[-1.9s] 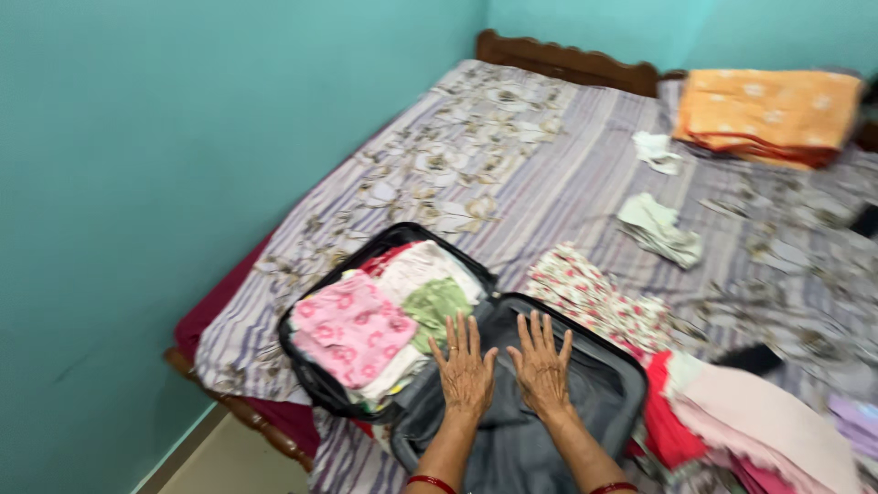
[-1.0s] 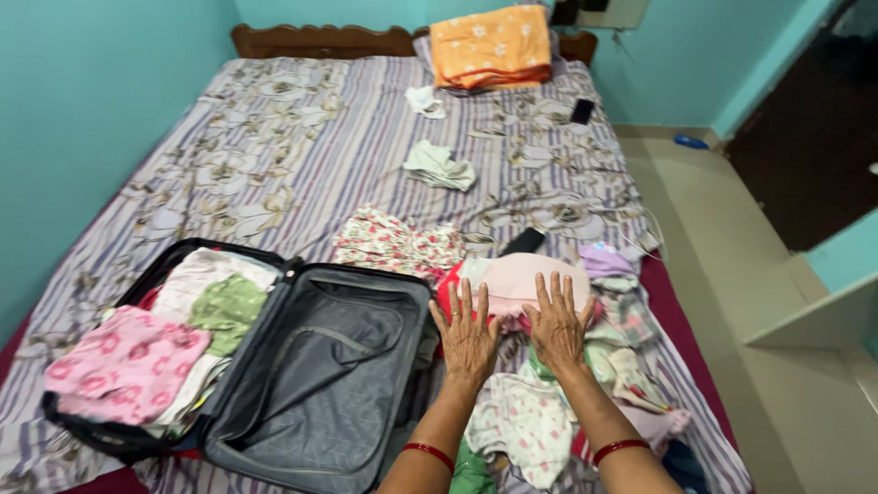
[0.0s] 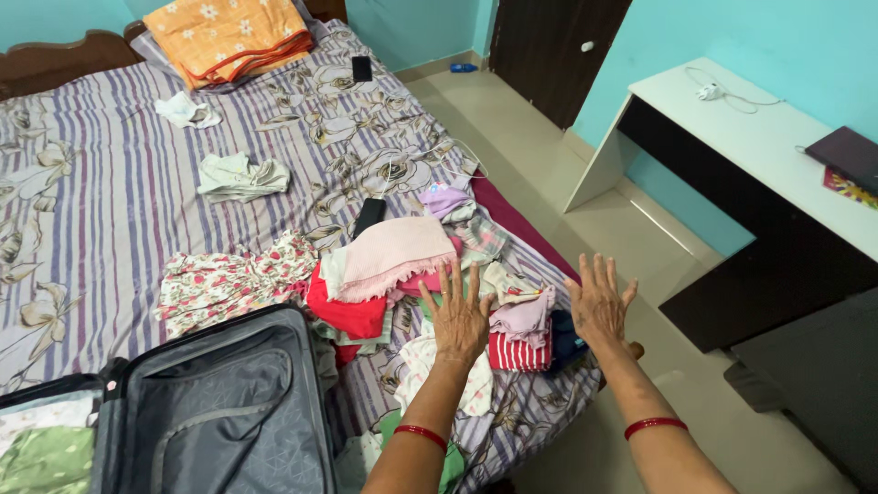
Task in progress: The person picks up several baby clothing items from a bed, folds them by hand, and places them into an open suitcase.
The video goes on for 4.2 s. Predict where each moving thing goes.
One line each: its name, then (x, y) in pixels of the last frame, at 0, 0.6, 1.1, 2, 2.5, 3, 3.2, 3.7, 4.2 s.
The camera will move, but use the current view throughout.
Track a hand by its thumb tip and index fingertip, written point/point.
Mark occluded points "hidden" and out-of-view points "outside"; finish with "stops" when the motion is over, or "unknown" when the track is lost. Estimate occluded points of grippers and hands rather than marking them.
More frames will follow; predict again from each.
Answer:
light pink long-sleeved baby top: (524, 318) (524, 318) (511, 326) (471, 190) (483, 174) (471, 182) (437, 237) (437, 222) (460, 223)
left hand: (490, 296)/(473, 262) (520, 290)/(501, 263) (506, 281)/(487, 257) (412, 179)/(419, 178) (368, 153)/(369, 139) (364, 92)/(358, 85) (451, 106)/(445, 97) (361, 164)/(370, 173) (370, 220)/(410, 244)
right hand: (569, 282)/(586, 256) (535, 327)/(522, 322) (513, 305)/(509, 300) (512, 94)/(507, 105) (584, 77)/(568, 78) (591, 75)/(593, 79) (448, 162)/(462, 94) (442, 123)/(434, 121) (484, 109)/(478, 99)

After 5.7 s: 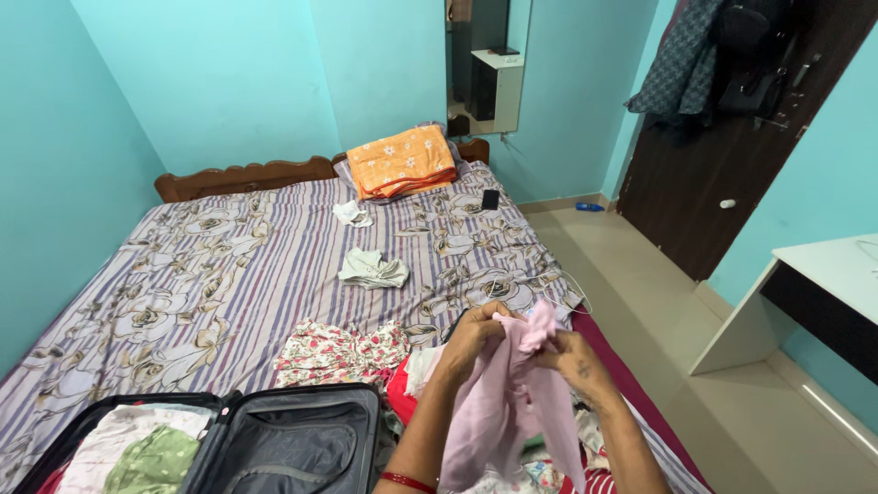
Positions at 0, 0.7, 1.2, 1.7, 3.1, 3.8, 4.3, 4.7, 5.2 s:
light pink long-sleeved baby top: (508, 391) (512, 376) (513, 375) (518, 374) (503, 381) (497, 369) (506, 375) (496, 391) (493, 392)
left hand: (501, 337)/(510, 328) (518, 320)/(519, 326) (515, 313)/(517, 319) (515, 306)/(518, 312) (510, 325)/(514, 317) (509, 314)/(511, 318) (501, 320)/(506, 313) (509, 320)/(502, 309) (514, 328)/(489, 288)
right hand: (529, 363)/(524, 345) (550, 319)/(557, 305) (531, 319)/(534, 310) (563, 293)/(553, 293) (526, 324)/(518, 306) (523, 322)/(529, 311) (571, 302)/(555, 289) (522, 324)/(502, 279) (512, 316)/(501, 302)

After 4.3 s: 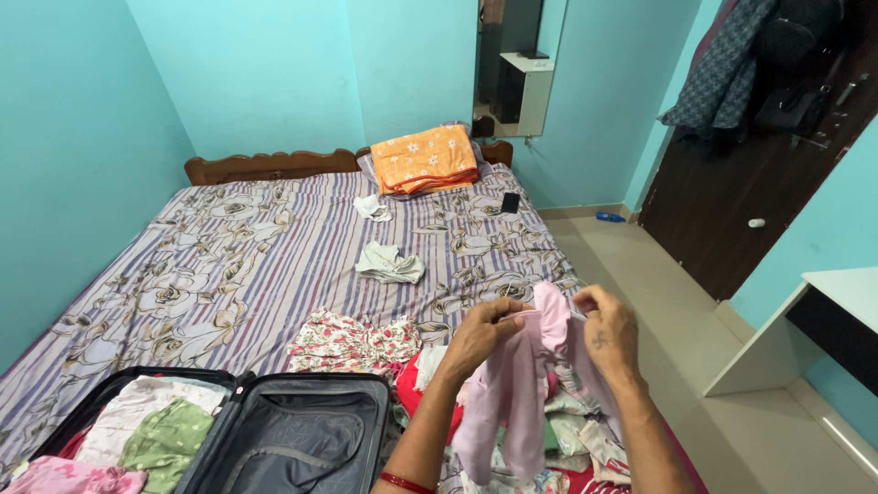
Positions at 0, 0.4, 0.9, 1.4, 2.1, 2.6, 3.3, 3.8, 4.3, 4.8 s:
light pink long-sleeved baby top: (524, 377) (514, 392) (510, 393) (507, 385) (528, 397) (563, 385) (591, 386) (597, 383) (548, 404) (550, 381)
left hand: (522, 321)/(528, 315) (531, 322)/(524, 310) (535, 331)/(512, 289) (525, 320)/(515, 305) (527, 366)/(519, 357) (497, 372)/(489, 365) (561, 382)/(548, 339) (536, 353)/(528, 357) (550, 331)/(546, 324) (525, 339)/(522, 324)
right hand: (594, 309)/(579, 295) (544, 327)/(527, 281) (534, 319)/(523, 304) (529, 321)/(524, 305) (549, 312)/(543, 311) (617, 293)/(616, 299) (635, 305)/(632, 307) (662, 303)/(657, 304) (550, 349)/(548, 312) (566, 326)/(564, 323)

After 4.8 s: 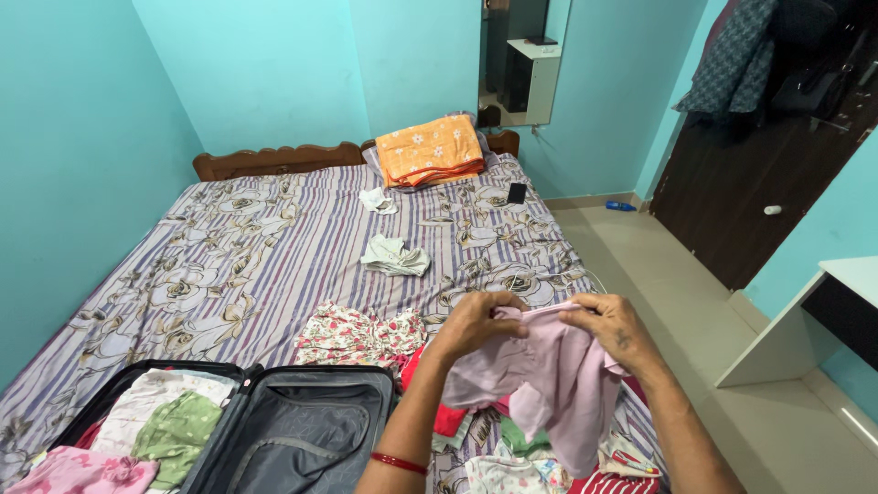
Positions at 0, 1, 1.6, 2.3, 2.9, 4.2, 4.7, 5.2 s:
light pink long-sleeved baby top: (549, 373) (559, 351) (551, 346) (558, 351) (566, 348) (546, 353) (531, 354) (522, 363)
left hand: (522, 331)/(520, 316) (522, 299)/(519, 307) (502, 292)/(497, 297) (527, 311)/(523, 317) (513, 327)/(514, 318) (516, 287)/(512, 284) (518, 286)/(507, 291) (530, 290)/(520, 299)
right hand: (565, 318)/(564, 315) (563, 297)/(562, 292) (573, 287)/(573, 289) (566, 286)/(562, 285) (578, 279)/(573, 277) (587, 299)/(582, 265) (550, 314)/(546, 286) (542, 312)/(547, 265)

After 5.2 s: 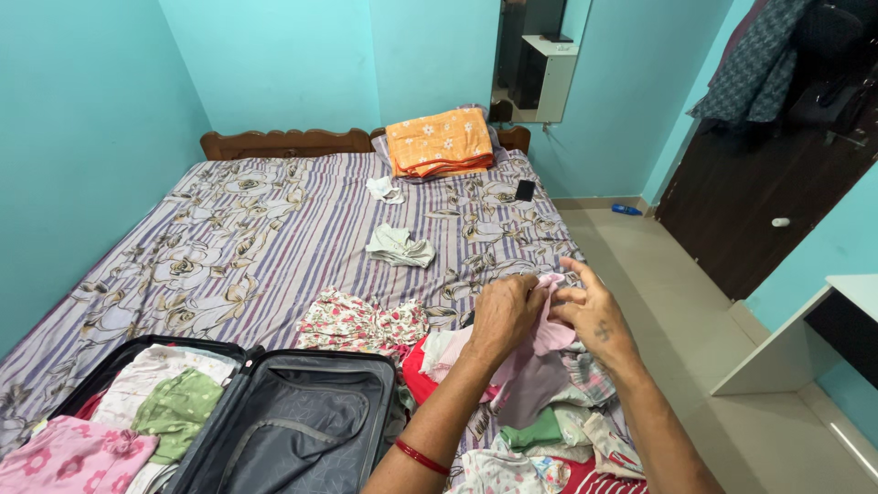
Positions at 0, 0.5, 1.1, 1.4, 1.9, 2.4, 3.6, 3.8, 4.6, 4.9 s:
light pink long-sleeved baby top: (532, 360) (528, 370) (524, 362) (526, 370) (547, 355) (551, 347) (562, 343) (557, 343) (531, 362) (541, 338)
left hand: (546, 286)/(534, 295) (549, 286)/(535, 292) (532, 296)/(536, 291) (546, 298)/(548, 288) (509, 321)/(521, 292) (508, 325)/(522, 312) (501, 284)/(490, 282) (500, 287)/(494, 260) (528, 333)/(536, 318) (515, 313)/(535, 310)
right hand: (555, 309)/(562, 262) (549, 307)/(575, 251) (555, 312)/(558, 257) (542, 312)/(539, 287) (569, 288)/(566, 286) (574, 280)/(569, 275) (587, 299)/(579, 287) (580, 301)/(574, 301) (551, 287)/(532, 276) (565, 274)/(557, 263)

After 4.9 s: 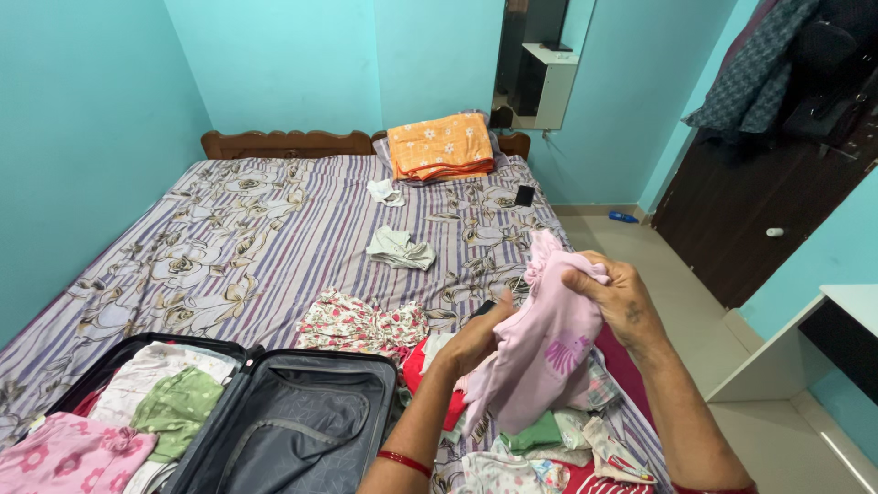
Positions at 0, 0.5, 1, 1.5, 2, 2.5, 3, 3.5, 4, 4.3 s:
light pink long-sleeved baby top: (543, 340) (551, 335) (542, 342) (505, 346) (513, 350) (520, 344) (527, 352) (497, 361) (435, 336) (410, 330)
left hand: (517, 315)/(536, 313) (529, 349)/(540, 321) (517, 325)/(527, 320) (502, 308)/(508, 309) (504, 323)/(488, 285) (513, 349)/(504, 265) (506, 330)/(496, 266) (477, 374)/(457, 280) (419, 342)/(426, 325) (399, 346)/(399, 324)
right hand: (568, 277)/(560, 266) (578, 288)/(565, 272) (585, 265)/(577, 262) (560, 323)/(542, 327) (547, 322)/(550, 304) (535, 347)/(548, 300) (550, 344)/(555, 327) (526, 347)/(523, 325) (480, 321)/(482, 304) (436, 346)/(436, 322)

